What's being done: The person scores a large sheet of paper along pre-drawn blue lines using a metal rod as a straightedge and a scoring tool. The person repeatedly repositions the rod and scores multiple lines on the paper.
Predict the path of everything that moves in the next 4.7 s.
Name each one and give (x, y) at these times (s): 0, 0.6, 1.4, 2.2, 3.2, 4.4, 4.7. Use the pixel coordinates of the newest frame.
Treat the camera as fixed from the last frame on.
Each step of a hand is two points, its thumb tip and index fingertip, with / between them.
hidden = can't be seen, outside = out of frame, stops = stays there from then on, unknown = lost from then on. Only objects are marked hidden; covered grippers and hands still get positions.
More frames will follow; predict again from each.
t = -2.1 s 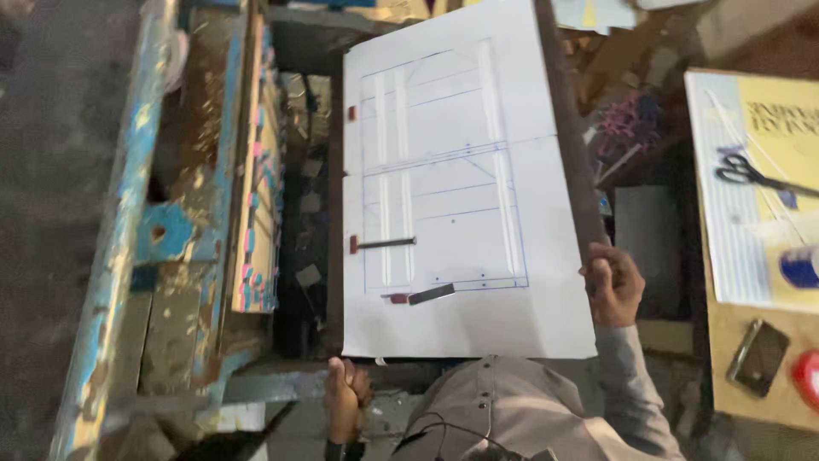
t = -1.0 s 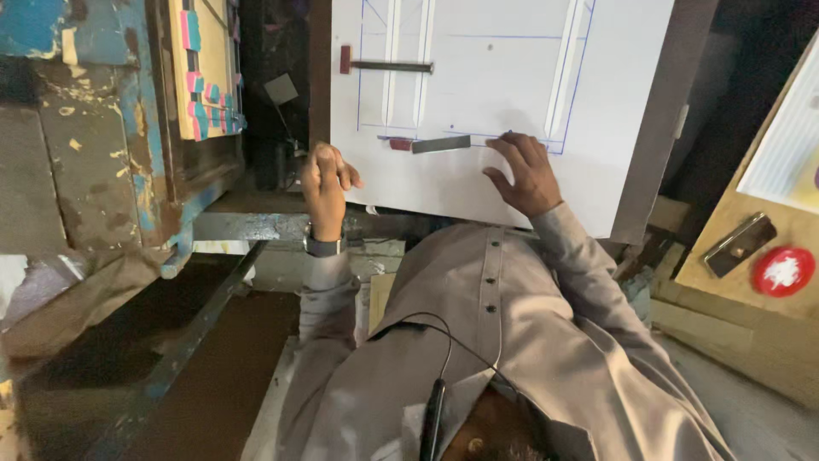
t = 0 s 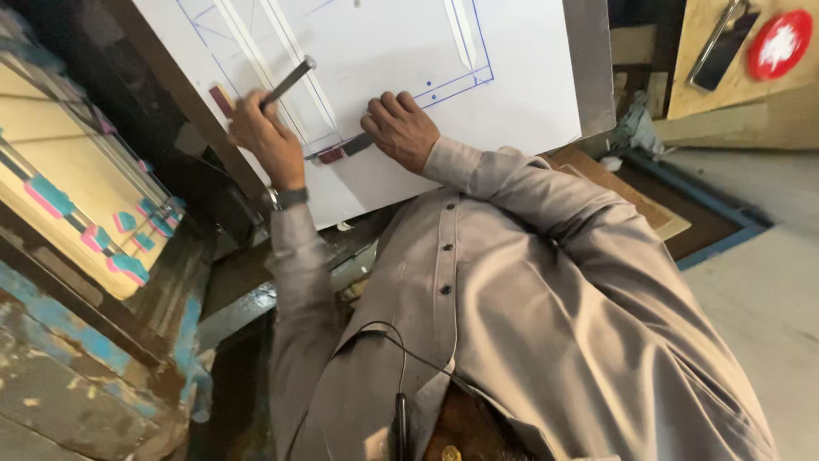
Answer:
metal rod with flat head: (279, 90) (286, 123) (370, 68) (319, 48) (385, 70) outside outside
flat metal scoring blade: (365, 141) (407, 83) outside (420, 94) (481, 72) outside outside
left hand: (271, 102)/(266, 93) (306, 149)/(310, 143) (384, 104)/(390, 102) (383, 97)/(381, 85) (415, 122)/(420, 132) (416, 34)/outside (436, 17)/outside
right hand: (378, 131)/(373, 117) (425, 87)/(421, 81) outside (438, 113)/(434, 108) (468, 97)/(463, 100) outside outside

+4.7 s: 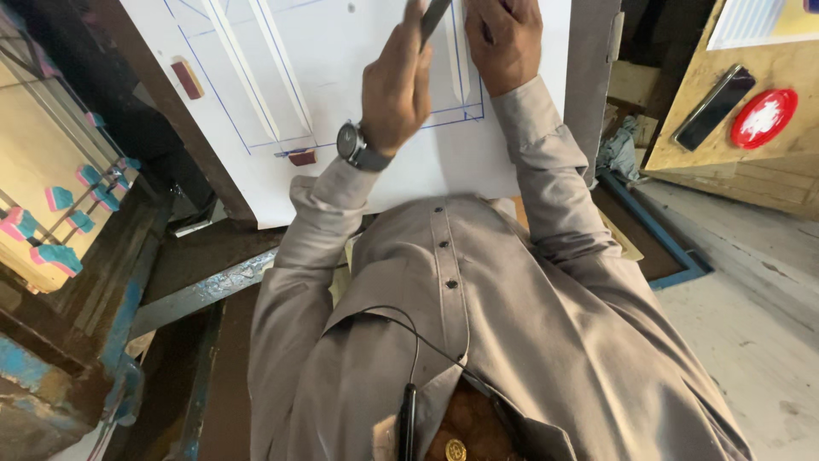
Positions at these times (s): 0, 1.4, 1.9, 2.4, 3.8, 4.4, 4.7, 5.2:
metal rod with flat head: (436, 10) (367, 9) (371, 8) hidden outside outside outside outside
flat metal scoring blade: (488, 26) outside outside outside outside outside outside outside
left hand: (429, 44)/outside (373, 61)/(361, 22) (376, 54)/(366, 15) outside outside outside outside outside
right hand: (474, 6)/(476, 3) outside unknown

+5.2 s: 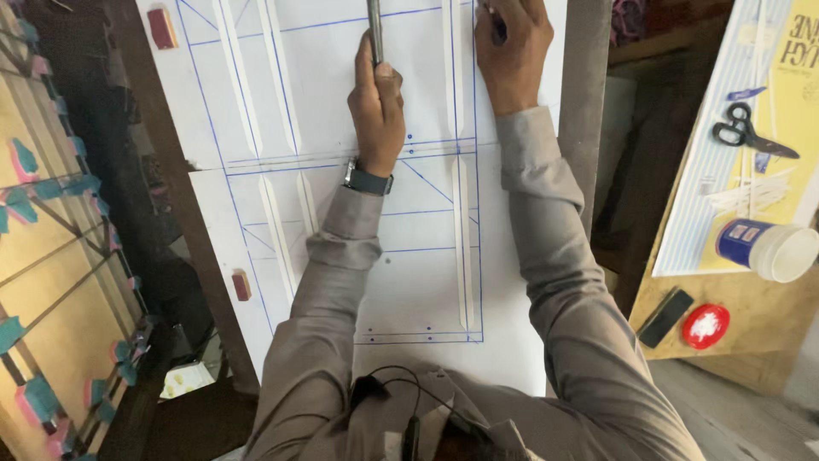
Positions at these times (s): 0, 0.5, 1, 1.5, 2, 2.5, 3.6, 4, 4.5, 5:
metal rod with flat head: (375, 23) (378, 23) (387, 18) outside (334, 92) (349, 93) (346, 82) stops
flat metal scoring blade: (494, 20) outside outside outside outside outside outside outside outside outside
left hand: (387, 66)/(371, 28) (386, 72)/(375, 36) (393, 66)/(380, 30) outside (353, 132)/(342, 102) (362, 139)/(350, 106) (360, 132)/(350, 98) stops
right hand: (486, 12)/(490, 4) outside outside outside outside outside outside outside outside outside

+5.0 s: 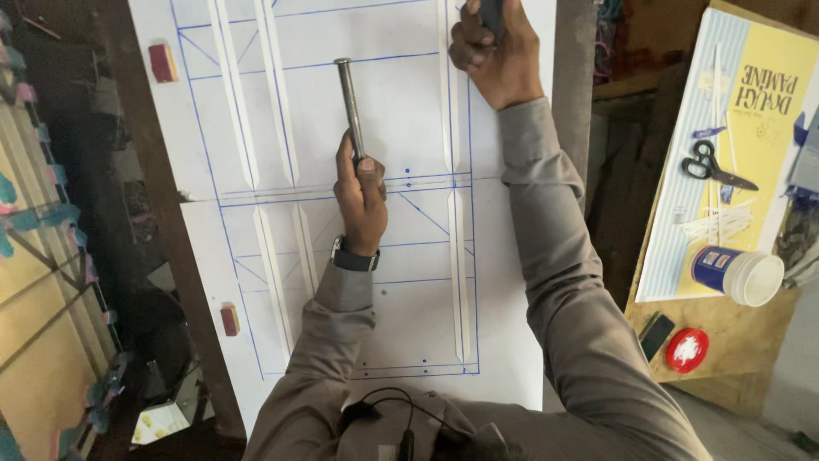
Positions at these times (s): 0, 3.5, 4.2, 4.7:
metal rod with flat head: (352, 113) (254, 383) (259, 380) (264, 382)
flat metal scoring blade: (491, 15) hidden (355, 355) (352, 346)
left hand: (366, 161)/(352, 128) (276, 406)/(282, 392) (281, 403)/(282, 388) (283, 406)/(284, 390)
right hand: outside/(477, 23) (484, 208)/(483, 210) (356, 352)/(360, 360) (345, 338)/(350, 345)

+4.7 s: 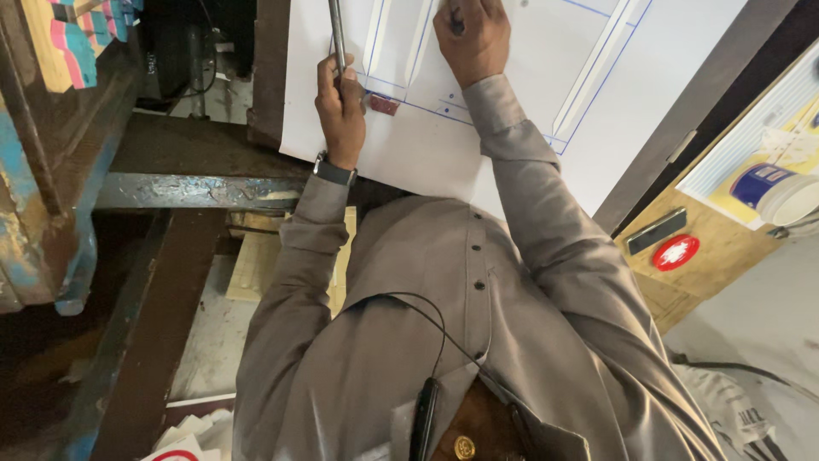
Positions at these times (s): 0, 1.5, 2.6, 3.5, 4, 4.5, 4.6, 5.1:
metal rod with flat head: (338, 31) outside outside outside outside outside outside outside
flat metal scoring blade: (454, 15) hidden outside hidden hidden outside outside outside
left hand: (350, 72)/(353, 59) (350, 2)/outside outside outside outside outside outside outside
right hand: (448, 5)/(457, 7) outside outside unknown

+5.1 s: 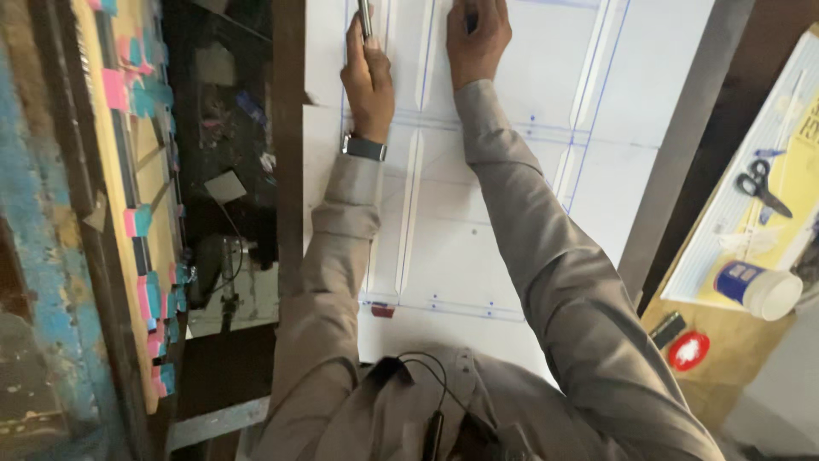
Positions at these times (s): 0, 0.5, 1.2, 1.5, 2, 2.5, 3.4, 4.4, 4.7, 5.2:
metal rod with flat head: (365, 13) (365, 6) outside outside outside (309, 14) outside (304, 19) (303, 15) (310, 21)
flat metal scoring blade: (470, 17) (463, 4) outside outside (450, 1) outside outside outside (395, 18) (397, 22)
left hand: (374, 40)/(362, 8) (371, 44)/(364, 10) (373, 51)/(363, 15) (390, 11)/outside (372, 22)/outside (321, 57)/(313, 31) (330, 41)/(314, 14) (316, 60)/(317, 41) (316, 50)/(311, 28) (320, 53)/(317, 31)
right hand: (460, 5)/(467, 7) outside outside outside outside outside outside outside (398, 24)/(402, 24) (399, 25)/(404, 30)

